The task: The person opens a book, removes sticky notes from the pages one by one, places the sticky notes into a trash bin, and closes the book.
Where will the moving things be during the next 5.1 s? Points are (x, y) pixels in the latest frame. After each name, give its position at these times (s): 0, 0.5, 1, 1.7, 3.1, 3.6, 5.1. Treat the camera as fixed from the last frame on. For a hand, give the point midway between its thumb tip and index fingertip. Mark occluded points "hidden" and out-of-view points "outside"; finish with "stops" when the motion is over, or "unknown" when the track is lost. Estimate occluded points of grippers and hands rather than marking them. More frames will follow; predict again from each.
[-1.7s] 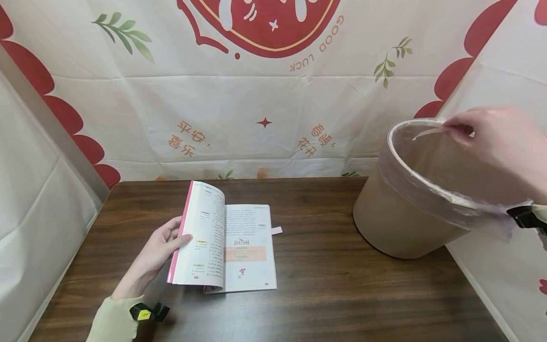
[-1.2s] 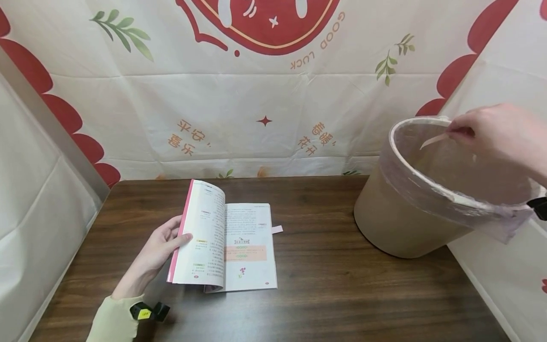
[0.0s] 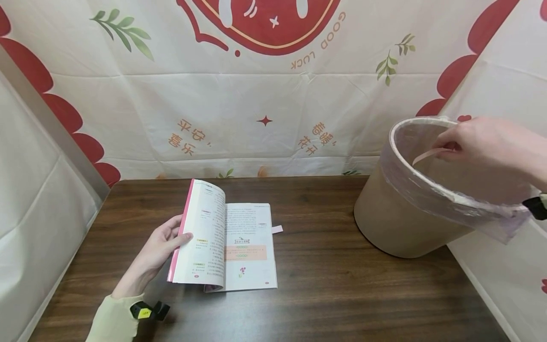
pale pink sticky strip: (431, 152) (426, 151) (425, 156) (426, 164) hidden hidden hidden
right hand: (442, 158) (451, 156) (443, 163) (450, 166) (342, 171) (309, 195) (280, 228)

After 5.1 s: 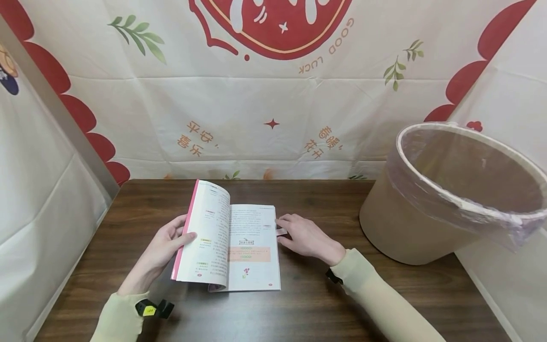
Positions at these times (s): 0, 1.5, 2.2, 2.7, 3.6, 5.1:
paperback book with pink edge: (227, 241) (228, 242) (228, 241) (228, 241) (229, 240) (240, 241)
pale pink sticky strip: (280, 232) (278, 232) (279, 230) (278, 228) (277, 223) (266, 216)
left hand: (206, 225) (206, 225) (207, 225) (207, 225) (209, 226) (230, 226)
right hand: (285, 230) (287, 230) (287, 232) (285, 231) (283, 227) (272, 220)

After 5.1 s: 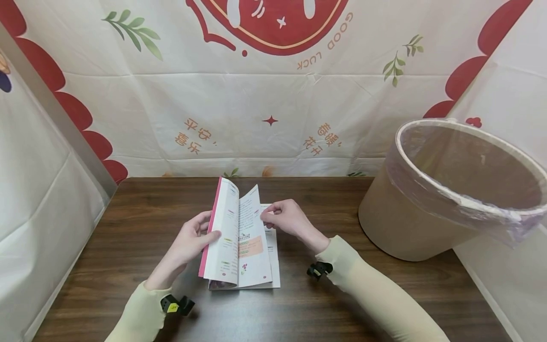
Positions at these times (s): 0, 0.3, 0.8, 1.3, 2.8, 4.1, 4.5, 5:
paperback book with pink edge: (238, 239) (240, 240) (241, 240) (242, 243) (242, 244) (228, 238) stops
pale pink sticky strip: (265, 214) (262, 213) (257, 212) (252, 211) (246, 214) (269, 222) (274, 223) (279, 224)
left hand: (229, 224) (231, 223) (236, 223) (240, 224) (244, 224) (209, 220) (206, 221) (204, 221)
right hand: (271, 218) (268, 217) (263, 215) (257, 215) (252, 217) (283, 220) (291, 221) (296, 222)

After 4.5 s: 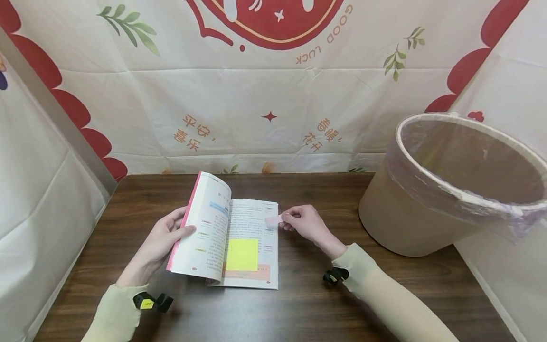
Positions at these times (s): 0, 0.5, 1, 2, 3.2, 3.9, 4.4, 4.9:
pale pink sticky strip: (273, 220) (279, 221) (273, 220) (280, 223) (337, 191) (429, 151) (446, 157) (444, 166)
right hand: (290, 218) (296, 219) (291, 216) (297, 220) (357, 191) (454, 154) (470, 158) (465, 160)

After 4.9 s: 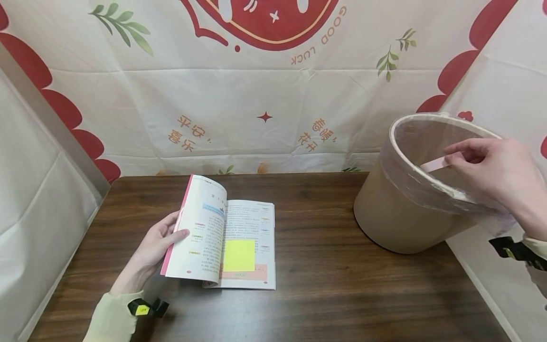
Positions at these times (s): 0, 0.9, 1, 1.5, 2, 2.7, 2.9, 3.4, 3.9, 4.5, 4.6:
right hand: (455, 158) (447, 161) (448, 161) (448, 160) (403, 162) (317, 208) (302, 220) (274, 244) (256, 258) (251, 264) (250, 264)

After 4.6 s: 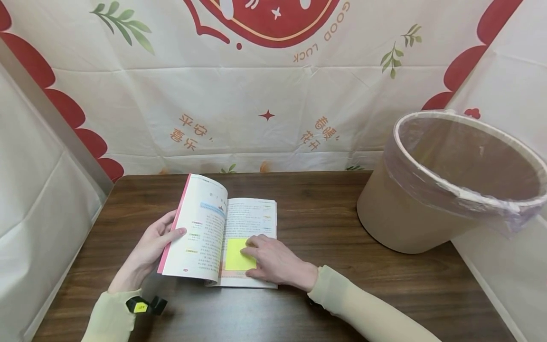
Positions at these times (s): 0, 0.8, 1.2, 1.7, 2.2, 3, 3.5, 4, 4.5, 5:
yellow square sticky note: (240, 254) (241, 251) (239, 246) (238, 240) (239, 240) (244, 237) (246, 235) (248, 233) (251, 232) (253, 230)
right hand: (253, 264) (253, 254) (251, 245) (252, 239) (251, 240) (259, 233) (263, 232) (266, 232) (269, 231) (273, 230)

